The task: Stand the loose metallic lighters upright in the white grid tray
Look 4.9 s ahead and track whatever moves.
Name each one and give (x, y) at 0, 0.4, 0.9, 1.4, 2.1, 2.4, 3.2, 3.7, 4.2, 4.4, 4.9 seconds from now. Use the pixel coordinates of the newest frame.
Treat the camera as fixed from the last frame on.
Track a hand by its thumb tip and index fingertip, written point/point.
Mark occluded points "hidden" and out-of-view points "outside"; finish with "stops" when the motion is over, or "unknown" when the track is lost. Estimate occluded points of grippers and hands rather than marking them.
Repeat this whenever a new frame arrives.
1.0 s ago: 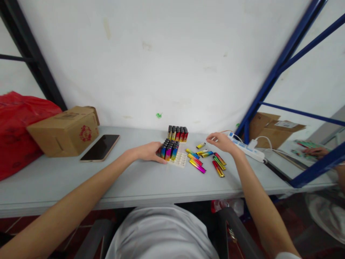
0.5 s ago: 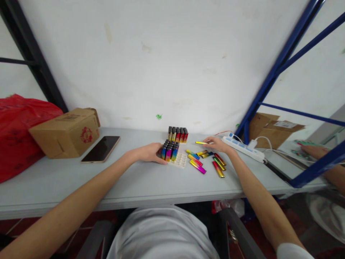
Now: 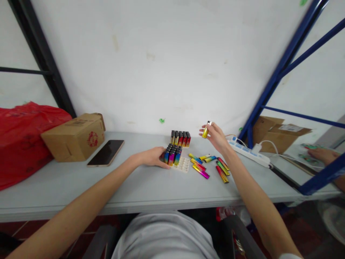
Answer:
silver-gold lighter: (206, 130) (195, 140) (193, 148) (188, 156) (177, 161) stops
silver-gold lighter: (205, 157) (205, 157) (205, 157) (205, 157) (205, 157) (204, 155) (203, 151) (198, 143) stops
right hand: (206, 125)/(207, 129) (190, 139)/(193, 144) (186, 145)/(196, 155) (181, 150)/(186, 157) (171, 159)/(182, 164) (177, 153)/(186, 162) (201, 152)/(200, 152) (196, 144)/(199, 140) (194, 142)/(193, 141) (194, 140)/(193, 143) (191, 143)/(200, 152)

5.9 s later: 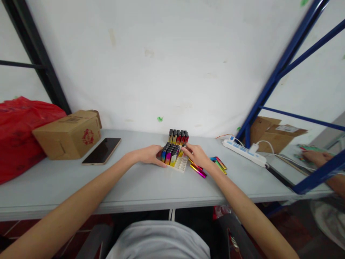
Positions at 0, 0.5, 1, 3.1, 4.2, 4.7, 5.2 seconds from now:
blue-gold lighter: (193, 158) (193, 158) (193, 158) (195, 144) (181, 154) stops
red-gold lighter: (221, 163) (221, 163) (221, 163) (221, 163) (221, 163) (221, 163) (220, 155)
right hand: (180, 148)/(186, 154) (183, 148)/(186, 156) (190, 156)/(191, 155) (194, 137)/(191, 146) (180, 150)/(189, 157) (216, 157)/(217, 155) (221, 158)/(219, 157)

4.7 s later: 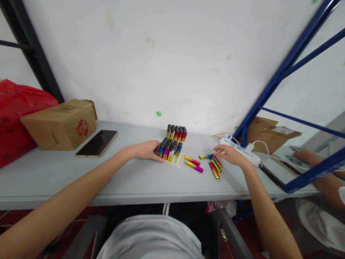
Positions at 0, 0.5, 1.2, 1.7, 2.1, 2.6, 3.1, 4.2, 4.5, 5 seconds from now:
red-gold lighter: (217, 160) (216, 153) (195, 136) (191, 142) (184, 148) (178, 150) stops
blue-gold lighter: (205, 157) (205, 157) (205, 157) (205, 157) (205, 157) (205, 157) (205, 157) (205, 142) (202, 136) (194, 140)
right hand: (213, 154)/(213, 152) (217, 156)/(216, 154) (188, 133)/(194, 142) (185, 139)/(187, 146) (181, 146)/(186, 153) (176, 151)/(184, 157) (175, 151)/(183, 158) (202, 144)/(205, 142) (203, 129)/(200, 133) (187, 135)/(195, 146)

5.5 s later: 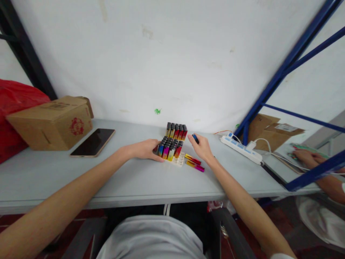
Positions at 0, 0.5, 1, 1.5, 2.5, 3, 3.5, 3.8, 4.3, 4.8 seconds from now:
blue-gold lighter: (195, 139) (184, 147) (178, 153) stops
green-gold lighter: (218, 163) (218, 163) (218, 163) (218, 163) (218, 163) (218, 163) (218, 163) (218, 163) (201, 136) (201, 140)
magenta-gold lighter: (195, 165) (195, 165) (195, 165) (195, 165) (195, 165) (194, 164) (194, 157) stops
red-gold lighter: (193, 159) (193, 159) (193, 159) (193, 159) (193, 159) (193, 159) (194, 151) stops
right hand: (188, 135)/(194, 144) (180, 146)/(188, 152) (174, 152)/(182, 156) (176, 153)/(182, 157) (218, 161)/(217, 152) (192, 169)/(190, 152) (194, 154)/(194, 145) (203, 148)/(203, 144) (193, 131)/(195, 134) (192, 136)/(198, 147)

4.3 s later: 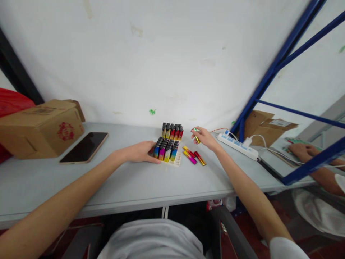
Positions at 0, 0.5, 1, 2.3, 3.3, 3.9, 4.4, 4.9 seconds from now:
silver-gold lighter: (167, 155) (167, 155) (167, 155) (167, 155) (167, 155) (159, 151) (158, 154) (157, 155)
green-gold lighter: (196, 135) (195, 140) (191, 141) (172, 156) (172, 156) (164, 154) (164, 156) (163, 157)
magenta-gold lighter: (190, 158) (190, 158) (190, 158) (190, 158) (190, 141) (189, 135) (192, 135) (184, 141)
white grid tray: (169, 158) (169, 158) (169, 158) (169, 158) (169, 158) (163, 154) (163, 156) (162, 157)
left hand: (160, 163)/(159, 152) (161, 163)/(161, 153) (161, 163)/(161, 153) (162, 164)/(161, 153) (160, 164)/(163, 152) (153, 159)/(160, 150) (152, 161)/(158, 148) (152, 162)/(157, 152)
right hand: (189, 131)/(191, 133) (187, 136)/(194, 147) (185, 137)/(185, 143) (186, 139)/(190, 150) (188, 141)/(191, 141) (186, 134)/(185, 132) (185, 130)/(191, 140) unknown

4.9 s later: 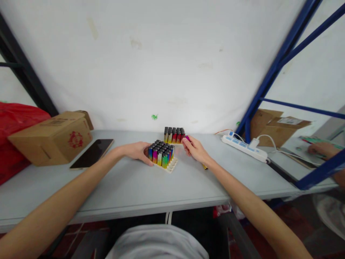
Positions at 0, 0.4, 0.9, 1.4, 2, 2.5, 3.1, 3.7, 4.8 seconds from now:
magenta-gold lighter: (185, 145) (179, 150) (177, 153) (176, 154) (178, 150) (178, 149) (178, 149) (178, 149) hidden
red-gold lighter: (192, 154) (192, 154) (192, 154) (192, 154) (190, 148) (191, 141) (191, 145) (188, 148) (177, 152)

